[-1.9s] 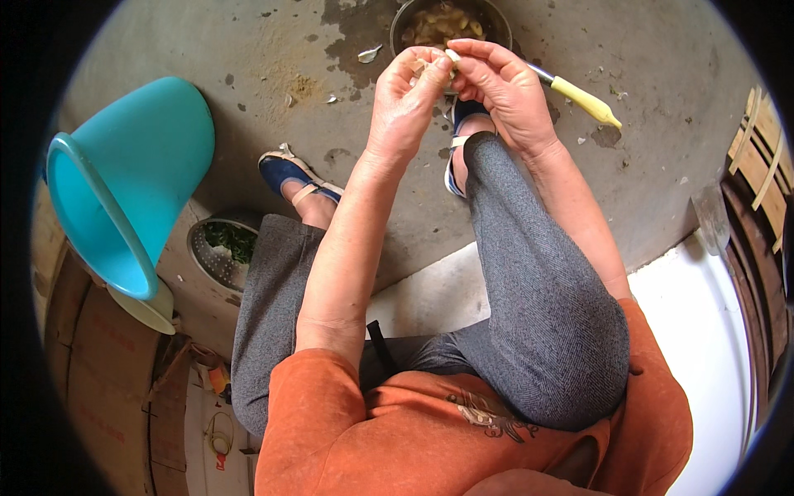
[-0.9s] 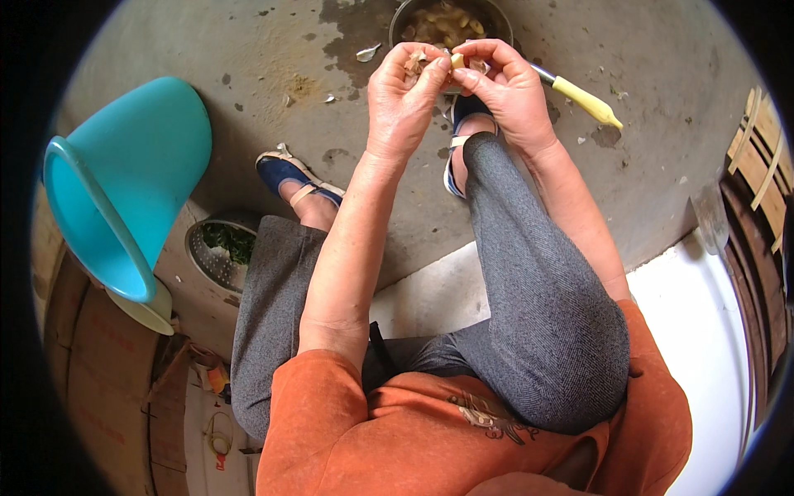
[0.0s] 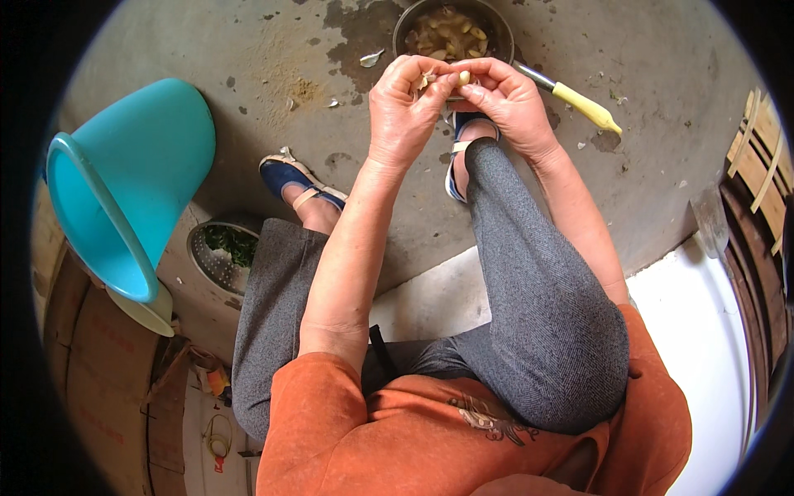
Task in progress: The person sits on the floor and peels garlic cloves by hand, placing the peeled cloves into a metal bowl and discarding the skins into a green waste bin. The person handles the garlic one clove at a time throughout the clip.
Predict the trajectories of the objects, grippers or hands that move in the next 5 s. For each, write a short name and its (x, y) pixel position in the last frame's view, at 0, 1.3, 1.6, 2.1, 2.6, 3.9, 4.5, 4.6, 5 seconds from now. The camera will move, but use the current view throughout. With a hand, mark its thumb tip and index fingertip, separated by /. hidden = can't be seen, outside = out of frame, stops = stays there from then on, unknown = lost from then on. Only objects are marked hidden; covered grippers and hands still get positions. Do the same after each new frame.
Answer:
garlic clove: (464, 78) (455, 60) (457, 60) (460, 64) (487, 68) (471, 74) (463, 78) stops
bunch of papery garlic skins: (424, 82) (412, 70) (413, 73) (411, 59) (409, 46) (428, 70) (425, 88) (430, 87) (439, 86)
left hand: (451, 75)/(447, 73) (437, 62)/(444, 56) (441, 65)/(445, 58) (446, 55)/(446, 60) (434, 38)/(429, 39) (417, 58)/(424, 58) (457, 85)/(452, 73) (458, 83)/(449, 74) (463, 88)/(451, 78)
right hand: (465, 84)/(457, 69) (469, 49)/(452, 51) (475, 52)/(458, 54) (481, 61)/(466, 55) (504, 63)/(462, 59) (474, 74)/(459, 57) (466, 88)/(450, 72) (466, 90)/(449, 75) (468, 94)/(456, 71)

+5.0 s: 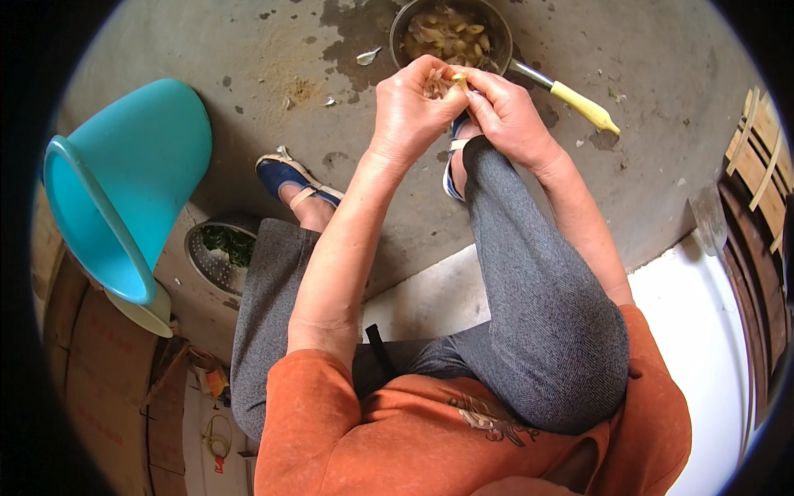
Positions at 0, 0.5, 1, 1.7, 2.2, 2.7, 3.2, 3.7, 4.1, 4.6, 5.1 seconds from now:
left hand: (461, 86)/(449, 77) (426, 84)/(440, 78) (444, 86)/(443, 70) unknown
right hand: (466, 92)/(454, 69) (461, 85)/(443, 87) (458, 85)/(446, 85) (522, 47)/(496, 43) (580, 16)/outside outside (487, 60)/(478, 56) (493, 58)/(487, 61) (484, 66)/(476, 68) (482, 67)/(468, 65) (473, 75)/(461, 55)

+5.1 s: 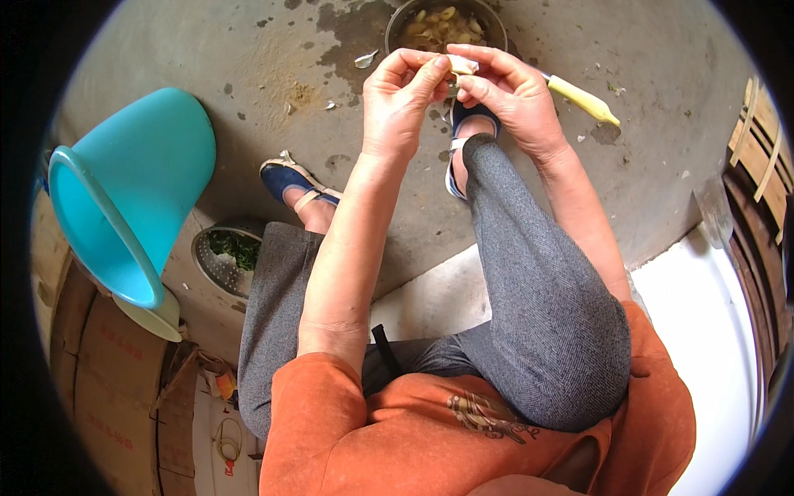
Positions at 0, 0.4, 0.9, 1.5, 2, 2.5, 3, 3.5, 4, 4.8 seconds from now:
garlic clove: (462, 64) (466, 77) (459, 77) (448, 76) (463, 70) (456, 78) (461, 73) (451, 92) (446, 93) (454, 89)
left hand: (444, 60)/(442, 63) (451, 70)/(450, 77) (414, 55)/(415, 57) (454, 80)/(448, 74) (420, 77)/(420, 74) (452, 87)/(445, 72) (457, 92)/(447, 79) (449, 75)/(447, 81) (430, 71)/(441, 86) (437, 89)/(441, 83)
right hand: (468, 73)/(456, 54) (483, 71)/(468, 70) (468, 74)/(461, 68) (461, 86)/(458, 81) (472, 74)/(456, 64) (463, 83)/(455, 65) (472, 78)/(456, 71) (453, 98)/(446, 94) (460, 97)/(443, 101) (473, 82)/(465, 83)

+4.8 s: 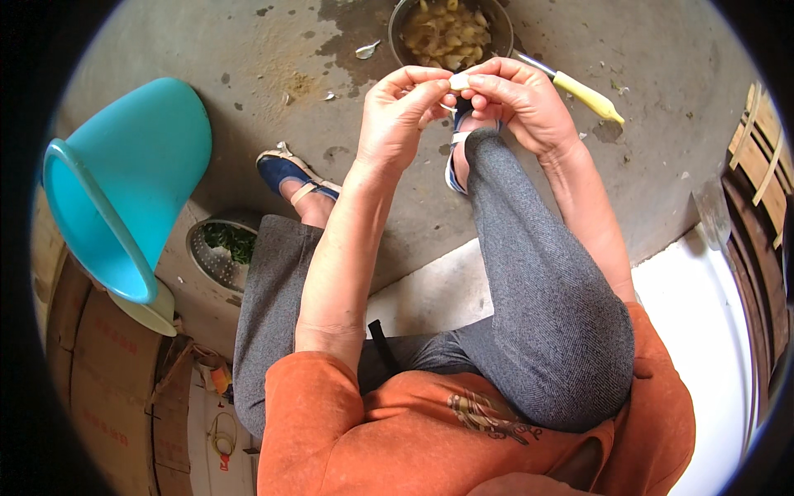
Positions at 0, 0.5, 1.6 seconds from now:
left hand: (441, 81)/(446, 75) (466, 85)/(453, 78) (440, 78)/(449, 80)

